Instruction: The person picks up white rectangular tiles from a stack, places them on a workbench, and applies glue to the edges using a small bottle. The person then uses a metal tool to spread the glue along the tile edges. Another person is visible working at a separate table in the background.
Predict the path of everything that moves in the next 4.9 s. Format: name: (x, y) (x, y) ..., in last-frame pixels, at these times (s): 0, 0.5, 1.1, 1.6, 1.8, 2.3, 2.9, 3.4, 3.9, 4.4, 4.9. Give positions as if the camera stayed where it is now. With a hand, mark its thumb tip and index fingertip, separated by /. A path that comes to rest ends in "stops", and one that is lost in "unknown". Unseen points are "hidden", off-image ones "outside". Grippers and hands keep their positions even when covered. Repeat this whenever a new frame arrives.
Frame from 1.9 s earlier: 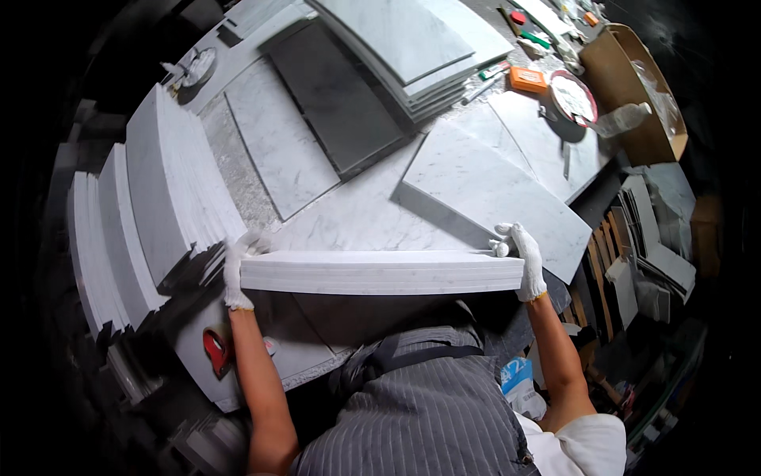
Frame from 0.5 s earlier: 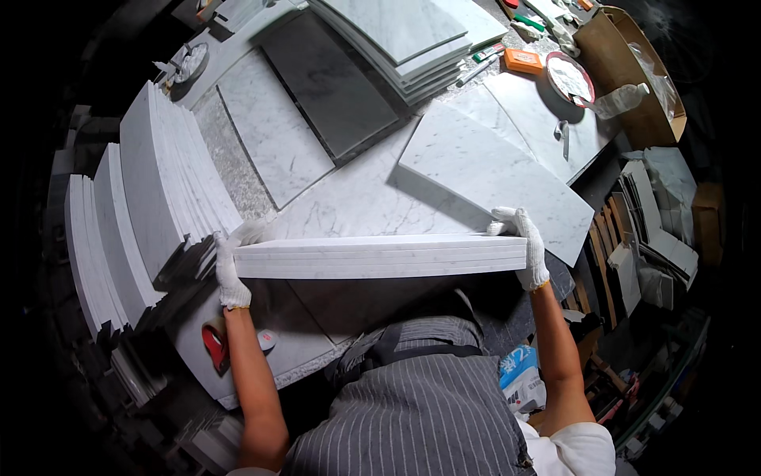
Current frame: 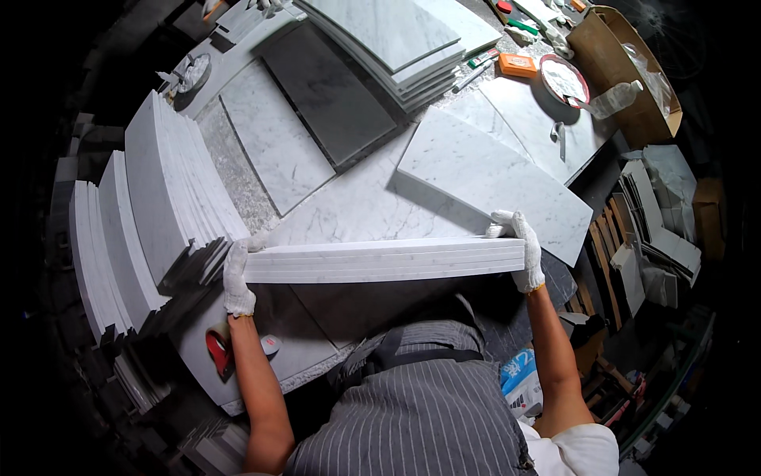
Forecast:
bundle of white marble tiles: (384, 261) (387, 260) (348, 264) (371, 259) (379, 258) (384, 257) (383, 261) (384, 261) (389, 259) (387, 262) (380, 265)
stack of white marble tiles: (493, 184) (493, 184) (493, 184) (493, 184) (493, 184) (493, 184) (493, 184) (486, 190) (479, 201) (473, 190) (483, 177)
left hand: (240, 246)/(256, 243) (243, 247)/(256, 248) (269, 247)/(253, 235) (370, 277)/(347, 234) (371, 279)/(349, 236) (366, 281)/(342, 238) (364, 283)/(341, 242) (362, 285)/(340, 248) (363, 288)/(338, 252) stops
right hand: (519, 213)/(495, 216) (518, 215)/(496, 217) (455, 246)/(458, 221) (430, 253)/(437, 215) (509, 246)/(523, 213) (535, 258)/(534, 242) (518, 242)/(504, 234) (581, 226)/(587, 221) (575, 230)/(567, 239) (575, 189)/(571, 204) (574, 196)/(573, 184)

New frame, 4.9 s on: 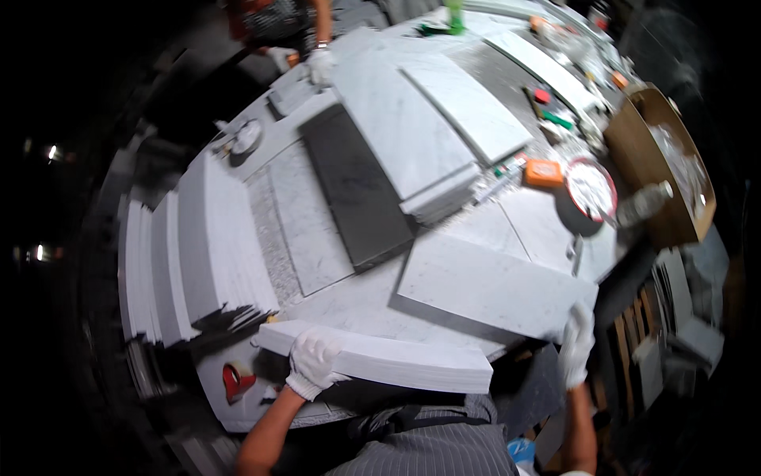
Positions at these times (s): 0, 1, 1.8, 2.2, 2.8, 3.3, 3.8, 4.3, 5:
bundle of white marble tiles: (373, 358) (354, 355) (376, 353) (412, 380) (524, 305) (509, 294) (509, 293) (523, 295) (523, 292)
stack of white marble tiles: (496, 286) (507, 274) stops
left hand: (353, 369)/(341, 343) (248, 327)/(269, 312) (253, 314)/(268, 318) (256, 335)/(276, 334) (339, 245)/(378, 257) (363, 233)/(397, 245) (366, 229)/(401, 237) (363, 227)/(395, 222) (398, 232)/(400, 218)
right hand: (570, 322)/(576, 308) (516, 357)/(497, 359) (518, 360)/(490, 353) (554, 366)/(526, 366) (642, 320)/(622, 316) (630, 318)/(607, 313) (624, 315)/(606, 308) (621, 316)/(606, 305) (623, 315)/(617, 294)

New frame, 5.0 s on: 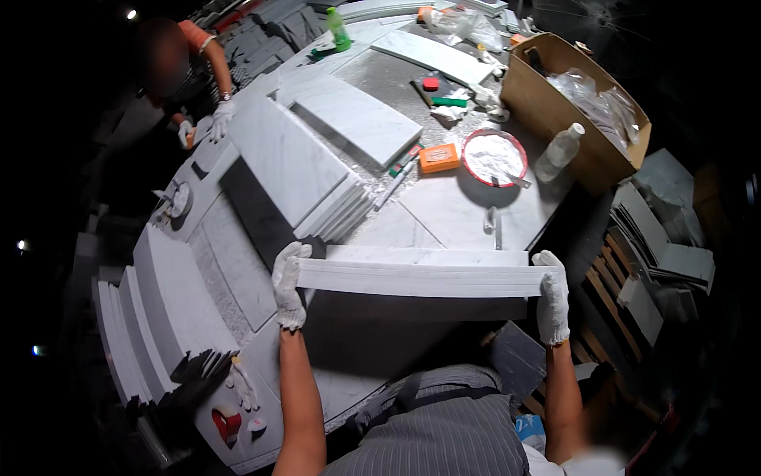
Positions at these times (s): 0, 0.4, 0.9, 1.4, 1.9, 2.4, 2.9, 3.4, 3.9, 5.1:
left hand: (293, 259)/(297, 245) (295, 257)/(302, 246) (294, 253)/(307, 252) (296, 257)/(307, 255) (299, 258)/(307, 257) (300, 252)/(308, 251) (303, 248)/(310, 248) (305, 247)/(311, 246) (289, 254)/(302, 238) (316, 283)/(310, 249)
right hand: (551, 274)/(544, 254) (551, 273)/(541, 260) (551, 272)/(541, 256) (554, 268)/(540, 265) (555, 271)/(541, 267) (561, 267)/(548, 256) (577, 306)/(561, 288) (569, 285)/(563, 270) (550, 290)/(554, 270) (531, 287)/(545, 260)

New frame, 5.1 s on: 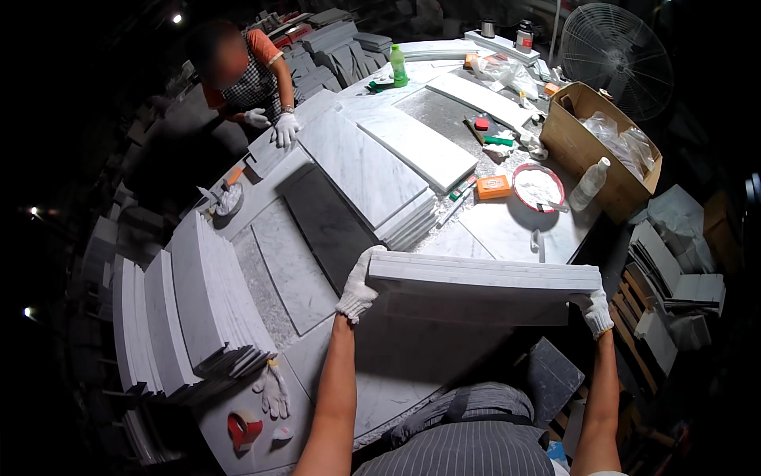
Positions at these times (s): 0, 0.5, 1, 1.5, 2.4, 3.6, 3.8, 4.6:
left hand: (383, 286)/(384, 252) (383, 288)/(381, 250) (372, 262)/(379, 248) (379, 277)/(376, 249) (381, 274)/(379, 250) (375, 263)/(376, 248) (374, 262)/(374, 247) (378, 268)/(373, 246)
right hand: (571, 299)/(581, 275) (570, 299)/(582, 273) (570, 298)/(582, 271) (566, 297)/(581, 270) (591, 308)/(597, 284) (590, 308)/(596, 286) (590, 306)/(595, 285) (590, 304)/(602, 281)

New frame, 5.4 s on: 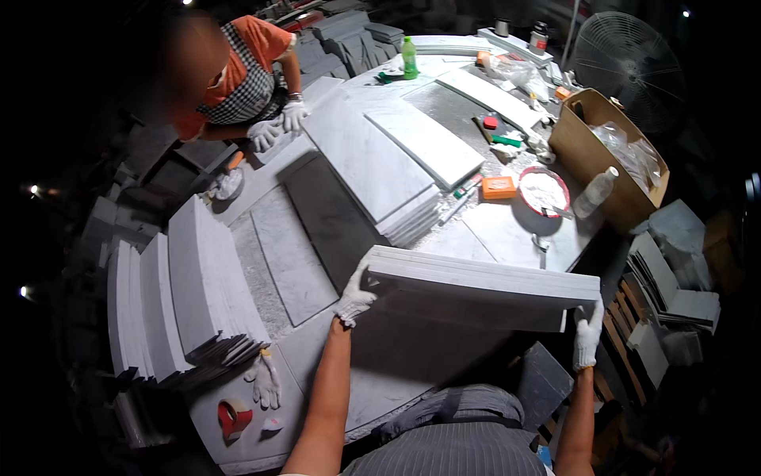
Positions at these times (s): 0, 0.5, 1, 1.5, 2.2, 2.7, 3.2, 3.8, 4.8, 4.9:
bundle of white marble tiles: (480, 283) (480, 285) (481, 285) (480, 282) (483, 279) (479, 283) (483, 298) (481, 306) (468, 304) (464, 303)
left hand: (378, 299)/(378, 252) (364, 264)/(378, 261) (360, 264)/(375, 260) (363, 262)/(378, 259) (383, 248)/(386, 235) (386, 278)/(380, 248) (377, 274)/(380, 264) (399, 288)/(388, 282) (390, 280)/(372, 295) (392, 279)/(376, 291)
right hand: (583, 325)/(596, 293) (576, 313)/(577, 302) (577, 314)/(576, 304) (613, 300)/(608, 286) (602, 287)/(597, 275) (571, 318)/(597, 281) (566, 308)/(570, 290) (564, 305)/(561, 300) (556, 305)/(554, 306) (558, 303)/(560, 305)

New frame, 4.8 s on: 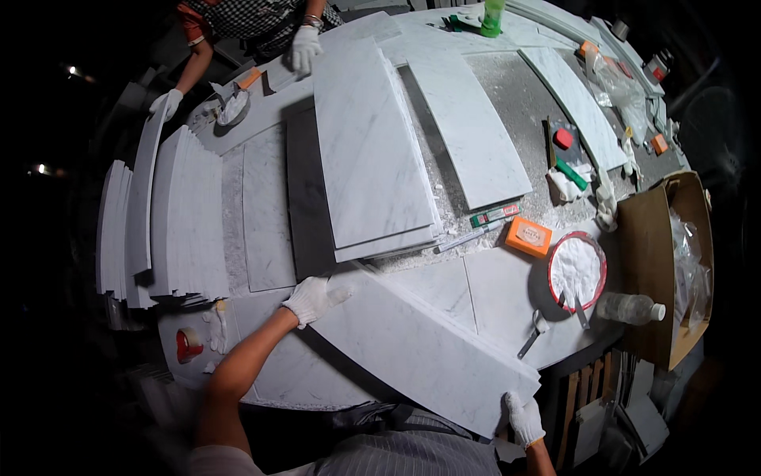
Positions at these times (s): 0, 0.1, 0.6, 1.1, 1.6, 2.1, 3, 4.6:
bundle of white marble tiles: (422, 351) (419, 348) (403, 347) stops
left hand: (350, 294)/(332, 292) (353, 292)/(337, 290) (374, 299)/(350, 269) (448, 370)/(445, 333) (324, 345)/(300, 329) (348, 367)/(335, 348) (354, 378)/(354, 361) (277, 381)/(270, 380)
right hand: (508, 396)/(510, 389) (511, 397)/(516, 393) (505, 381)/(512, 368) (481, 358)/(483, 329) (330, 328)/(324, 292) (408, 379)/(409, 350) (488, 376)/(495, 352) (496, 388)/(505, 375)

